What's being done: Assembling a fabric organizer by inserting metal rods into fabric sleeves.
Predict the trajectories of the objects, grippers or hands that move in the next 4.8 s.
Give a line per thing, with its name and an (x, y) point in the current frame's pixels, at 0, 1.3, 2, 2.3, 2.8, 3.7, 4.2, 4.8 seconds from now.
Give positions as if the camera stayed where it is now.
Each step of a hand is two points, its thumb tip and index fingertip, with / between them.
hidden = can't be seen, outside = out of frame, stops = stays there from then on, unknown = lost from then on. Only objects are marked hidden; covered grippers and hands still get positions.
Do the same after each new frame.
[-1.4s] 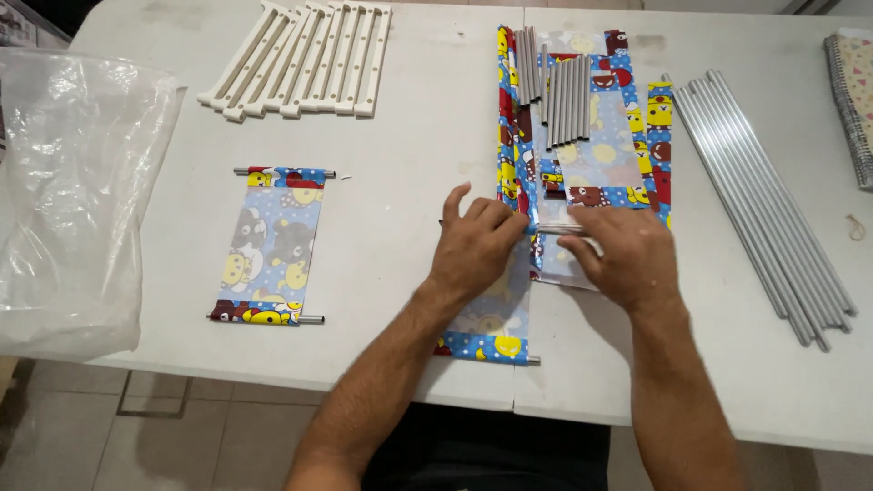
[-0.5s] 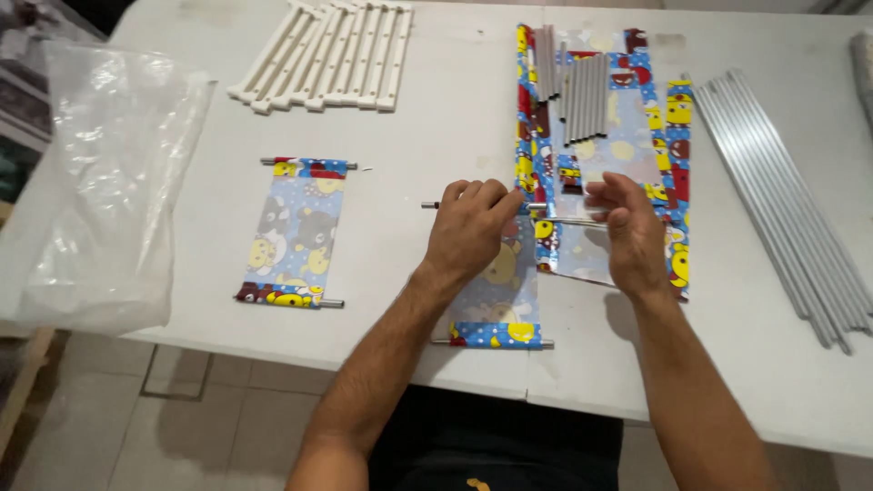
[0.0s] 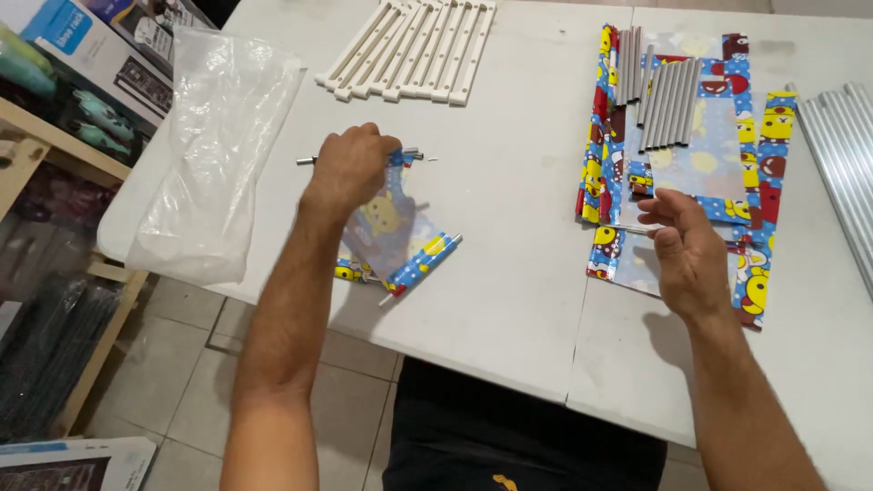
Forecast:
cartoon-print fabric panel: (391, 229) (359, 210) (353, 213) stops
cartoon-print fabric panel: (703, 157) (703, 157) (703, 157) (703, 157) (703, 157) (664, 208) (600, 313) (588, 323)
short metal rod: (357, 157) (375, 152) stops
short metal rod: hidden hidden hidden hidden (747, 141) (837, 219) (811, 197) (757, 199)
short metal rod: hidden hidden hidden hidden hidden (814, 222) (792, 192) (733, 191)
left hand: (368, 160)/(384, 165) (338, 271)/(361, 253) (704, 137)/(687, 128) (704, 138)/(683, 128) (709, 180)/(678, 189) (638, 237)/(652, 236) (641, 294)/(644, 275) (624, 263)/(662, 238)
right hand: (662, 225)/(657, 190) (612, 244)/(625, 209) (669, 219)/(672, 231) (683, 213)/(684, 226) (754, 192)/(755, 188) (827, 209)/(825, 199) (795, 197)/(774, 187) (734, 202)/(731, 193)

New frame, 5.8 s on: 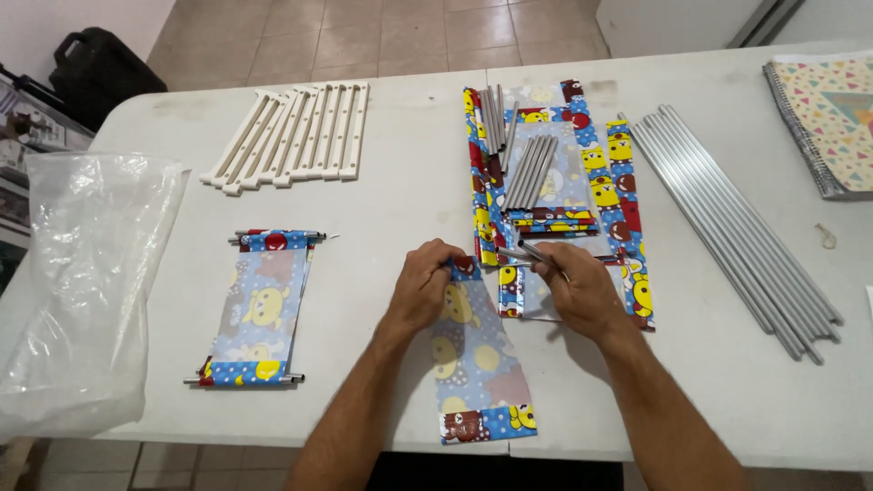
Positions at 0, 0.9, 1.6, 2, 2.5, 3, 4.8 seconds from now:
cartoon-print fabric panel: (477, 352) (464, 353) (465, 356) (463, 357) (475, 361) (480, 370) (474, 357)
short metal rod: (548, 265) (518, 270) (519, 272) (515, 268) (508, 267) (504, 270) hidden
short metal rod: (532, 262) (507, 272) (509, 274) (528, 276) (527, 281) (520, 285) hidden
left hand: (446, 269)/(466, 263) (454, 263)/(465, 272) (451, 264)/(463, 274) (456, 267)/(466, 278) (473, 271)/(479, 277) (475, 278)/(480, 275) (499, 300)/(491, 293)
right hand: (538, 261)/(532, 257) (521, 270)/(507, 267) (522, 271)/(510, 268) (523, 270)/(512, 267) (533, 263)/(522, 263) (534, 265)/(518, 265) unknown

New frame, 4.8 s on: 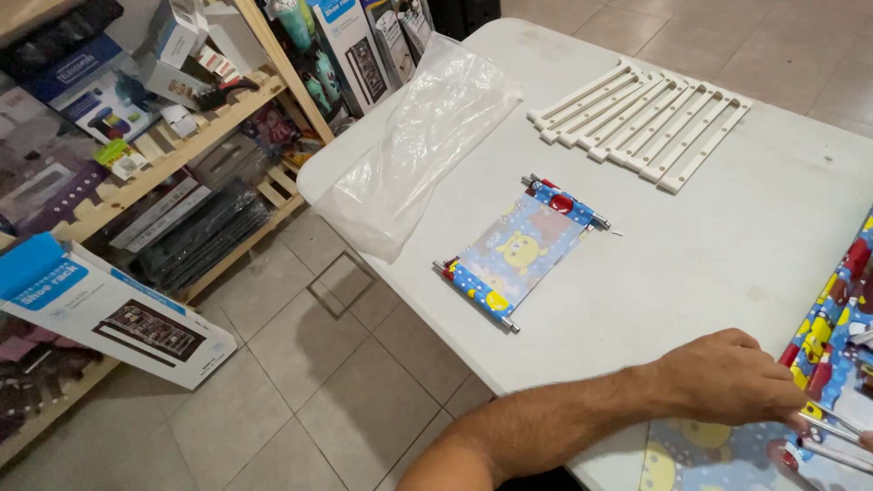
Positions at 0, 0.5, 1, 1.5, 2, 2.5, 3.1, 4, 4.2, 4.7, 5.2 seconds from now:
cartoon-print fabric panel: (709, 453) (691, 457) (692, 443) (675, 437) (678, 421) (684, 413) (680, 412) (677, 410) (681, 411) (688, 414) (692, 414)
short metal rod: hidden (820, 408) (732, 359) (730, 346) (742, 356) stops
short metal rod: hidden (812, 441) (845, 439) outside outside outside outside outside outside outside outside
left hand: (799, 429)/(774, 410) (780, 421)/(791, 419) (763, 373)/(772, 374) (765, 373)/(795, 376) outside (641, 489)/(656, 485) outside/(655, 490) outside/(655, 490) outside outside (670, 490)/(679, 486)

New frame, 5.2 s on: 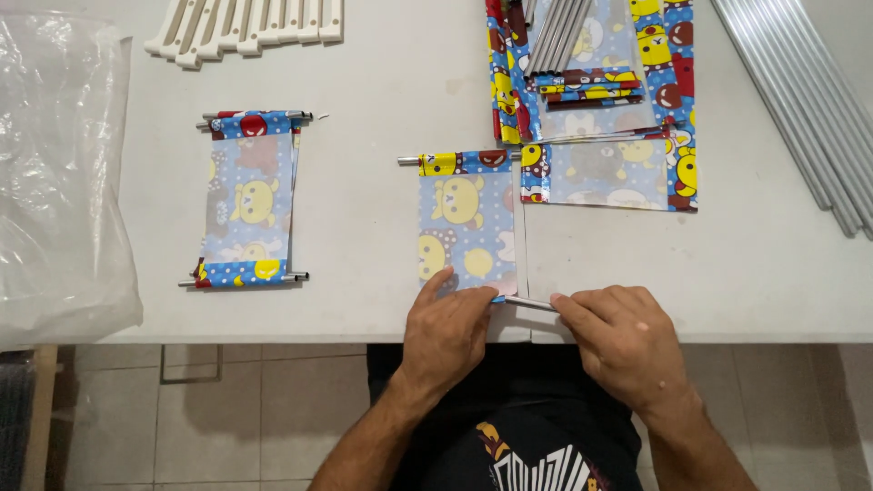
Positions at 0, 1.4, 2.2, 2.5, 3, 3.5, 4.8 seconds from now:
cartoon-print fabric panel: (467, 232) (468, 245) (249, 227) (267, 221) (285, 227) (258, 212) (300, 166)
short metal rod: (460, 161) (460, 161) (307, 181) (314, 182) (317, 188) (257, 144) (295, 158)
short metal rod: (535, 304) (478, 332) (200, 277) (224, 288) (262, 278) (265, 254) (315, 172)
left hand: (490, 302)/(493, 293) (515, 316)/(514, 324) (242, 282)/(264, 281) (267, 255)/(266, 245) (290, 178)/(310, 183) (225, 149)/(258, 144) (311, 181)/(305, 165)
right hand: (576, 314)/(553, 299) (538, 345)/(525, 270) (556, 309)/(552, 267) (551, 305)/(549, 266) (548, 304)/(554, 268) (543, 304)/(550, 269) (533, 308)/(548, 274)

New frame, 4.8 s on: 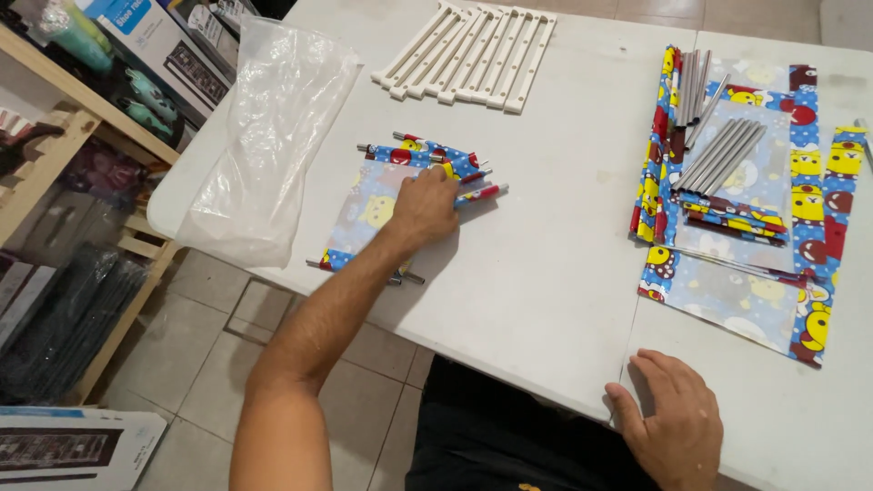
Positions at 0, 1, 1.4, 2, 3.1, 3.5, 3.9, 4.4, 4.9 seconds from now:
cartoon-print fabric panel: (453, 191) (402, 188) (398, 193) (367, 198) stops
cartoon-print fabric panel: hidden hidden hidden (738, 165) (738, 165) (738, 165) (748, 164) (735, 191) (721, 220)
short metal rod: (447, 184) (403, 148) (404, 148) (373, 145) stops
short metal rod: (464, 199) (393, 232) (389, 237) (365, 259) stops
short metal rod: hidden hidden hidden hidden (744, 166) outside outside outside outside
short metal rod: hidden hidden hidden hidden (747, 173) outside outside outside outside
left hand: (453, 205)/(451, 192) (395, 222)/(404, 210) (375, 231)/(390, 229) (381, 281)/(386, 248) (713, 193)/(689, 184) (825, 251)/(778, 239) (722, 234)/(728, 218) (744, 182)/(743, 186) (701, 237)/(691, 242)
right hand: (613, 385)/(638, 359) (613, 384)/(636, 360) (610, 387)/(636, 362) (643, 387)/(654, 352) (781, 244)/(780, 243) outside/(851, 228) outside outside outside

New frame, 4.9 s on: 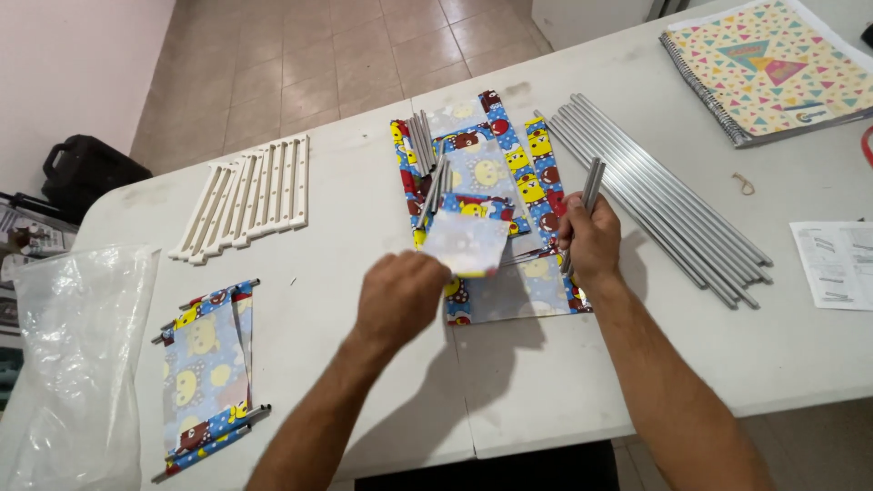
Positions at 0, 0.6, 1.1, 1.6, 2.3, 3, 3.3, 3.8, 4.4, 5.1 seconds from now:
cartoon-print fabric panel: (467, 243) (466, 326) (458, 331) (429, 342) (428, 359) (431, 392) (418, 388) (409, 383) (401, 385) (391, 393)
cartoon-print fabric panel: (477, 209) (484, 337) (401, 304) stops
short metal rod: (585, 202) (525, 228) (492, 265) (431, 279) (419, 292) (422, 305) (416, 305) (417, 302) (414, 304) (413, 312)
short metal rod: (591, 205) (535, 230) (504, 268) (447, 284) (437, 298) (444, 304) (439, 310) (443, 307) (443, 311) (435, 321)
left hand: (443, 272)/(442, 278) (460, 278)/(459, 254) (403, 305)/(405, 286) (371, 321)/(380, 293) (384, 324)/(385, 293) (407, 316)/(408, 306) (403, 313)/(400, 298) (390, 309)/(391, 296) (387, 310)/(385, 292) (398, 316)/(399, 295)
right hand: (576, 200)/(566, 203) (517, 238)/(520, 229) (491, 270)/(490, 259) (433, 284)/(425, 278) (428, 292)/(418, 287) (435, 298)/(428, 297) (429, 297)/(425, 301) (435, 297)/(429, 300) (434, 300)/(426, 302) (424, 310)/(420, 313)

